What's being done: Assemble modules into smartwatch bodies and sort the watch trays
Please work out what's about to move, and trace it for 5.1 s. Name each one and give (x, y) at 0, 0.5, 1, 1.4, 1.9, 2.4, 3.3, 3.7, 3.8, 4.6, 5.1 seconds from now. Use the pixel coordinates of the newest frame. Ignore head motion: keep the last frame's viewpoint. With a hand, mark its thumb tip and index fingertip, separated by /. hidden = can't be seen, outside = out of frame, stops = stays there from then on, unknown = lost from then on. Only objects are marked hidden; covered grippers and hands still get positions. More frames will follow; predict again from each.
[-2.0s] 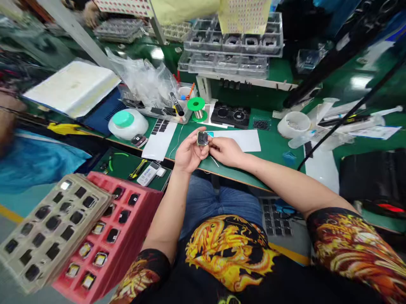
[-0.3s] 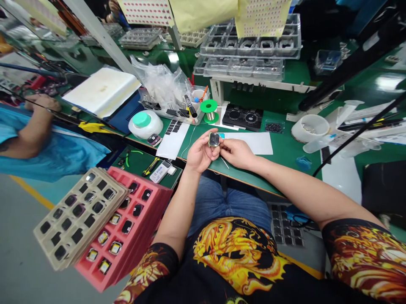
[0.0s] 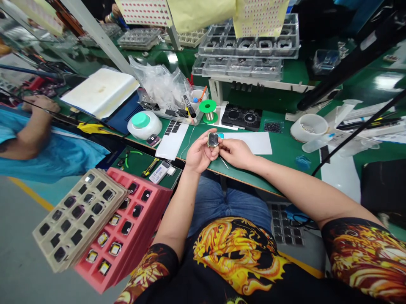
left hand: (209, 138)/(216, 130) (209, 138)/(215, 130) (209, 137)/(216, 130) (209, 137)/(216, 130) (209, 137)/(216, 130) (209, 137)/(216, 130) (209, 137)/(216, 130) (209, 137)/(216, 130) (209, 137)/(216, 130) (210, 137)/(215, 131) (204, 135)/(205, 127)

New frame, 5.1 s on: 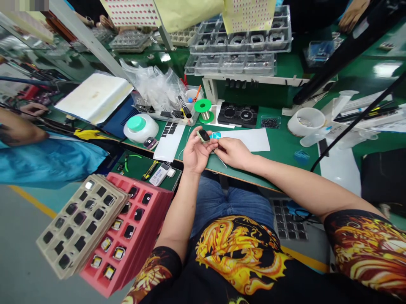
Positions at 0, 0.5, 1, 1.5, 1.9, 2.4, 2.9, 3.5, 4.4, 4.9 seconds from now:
black tweezers: (222, 160) (217, 150) (218, 126) (224, 134) (222, 149) (222, 144) (224, 150) stops
left hand: (201, 135)/(201, 127) (195, 133)/(199, 126) (200, 136)/(199, 130) (194, 136)/(197, 130) (199, 135)/(197, 129) (207, 136)/(202, 131) (209, 138)/(203, 129) stops
right hand: (216, 149)/(218, 152) (219, 154)/(225, 158) (218, 135)/(220, 131) (219, 128)/(226, 142) (217, 154)/(217, 156) (218, 144)/(212, 145) (218, 149)/(210, 147) stops

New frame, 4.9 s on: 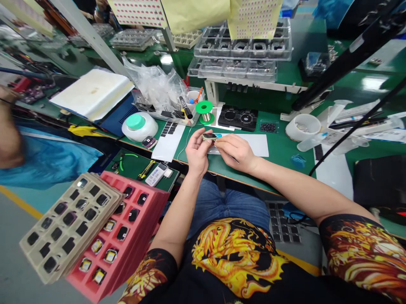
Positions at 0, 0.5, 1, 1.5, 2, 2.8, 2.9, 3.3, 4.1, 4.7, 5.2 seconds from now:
smartwatch body with yellow battery module: (209, 137) (206, 136) (204, 139) (213, 139) (208, 140) (219, 141) (220, 142) (220, 145) (221, 147) (214, 145) (216, 147)
black tweezers: (226, 152) (212, 155) (230, 153) stops
left hand: (212, 139)/(205, 130) (204, 136)/(200, 130) (202, 137)/(202, 130) (213, 142)/(210, 135) (205, 137)/(208, 132) (214, 140)/(219, 134) (216, 143)/(218, 135) (216, 141)/(220, 137) (218, 140)/(224, 142) (211, 137)/(219, 138) (213, 137)/(220, 144)
right hand: (219, 149)/(212, 148) (216, 155)/(219, 157) (213, 149)/(218, 146) (213, 140)/(216, 143) (213, 145)/(216, 142) (215, 145)/(215, 136) (214, 146)/(216, 138) (212, 152)/(218, 144) (213, 154)/(220, 146) (216, 148)/(216, 150) (218, 136)/(222, 139)

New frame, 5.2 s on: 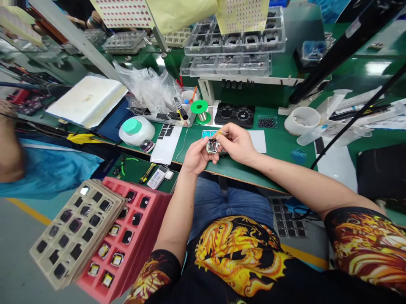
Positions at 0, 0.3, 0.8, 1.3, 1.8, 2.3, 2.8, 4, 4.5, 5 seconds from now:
smartwatch body with yellow battery module: (213, 146) (212, 144) (211, 144) (211, 144) (210, 144) (212, 145) (211, 145) (218, 149) (231, 159) (245, 168)
left hand: (209, 137)/(217, 143) (209, 137)/(216, 138) (208, 135)/(211, 137) (208, 134)/(210, 136) (207, 135)/(210, 137) (208, 136)/(212, 137) (207, 135)/(212, 137) (219, 146)/(218, 141) (241, 173)/(232, 156) (254, 177)/(245, 163)
right hand: (214, 135)/(219, 138) (213, 133)/(220, 136) (214, 131)/(222, 136) (214, 131)/(223, 135) (214, 132)/(222, 135) (212, 130)/(223, 131) (211, 131)/(222, 132) (217, 132)/(221, 134) (226, 144)/(225, 145) (246, 143)/(247, 144)

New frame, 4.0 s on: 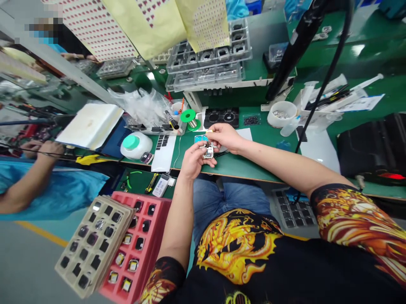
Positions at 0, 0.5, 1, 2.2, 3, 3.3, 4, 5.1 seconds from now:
smartwatch body with yellow battery module: (208, 151) (221, 158) (237, 164) (246, 164) stops
black tweezers: (217, 153) (217, 153) (217, 153) (223, 152) (224, 156) (220, 157) (236, 153) (234, 154)
left hand: (208, 148)/(208, 144) (230, 169)/(221, 155) (245, 172)/(236, 160) (215, 157)/(216, 154) (223, 162)/(224, 162) (221, 164)/(224, 163) (239, 164)/(239, 157) (238, 164)/(238, 160)
right hand: (206, 136)/(209, 137) (215, 145)/(215, 147) (233, 141)/(234, 142) (246, 169)/(247, 164) stops

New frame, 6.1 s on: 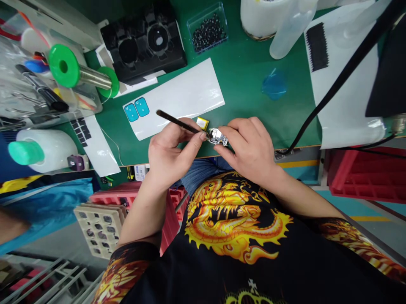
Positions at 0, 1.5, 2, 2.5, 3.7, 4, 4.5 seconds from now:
black tweezers: (181, 123) (185, 118) stops
dark blue soldering iron: hidden hidden outside (288, 165) (271, 171) (266, 177) (253, 187)

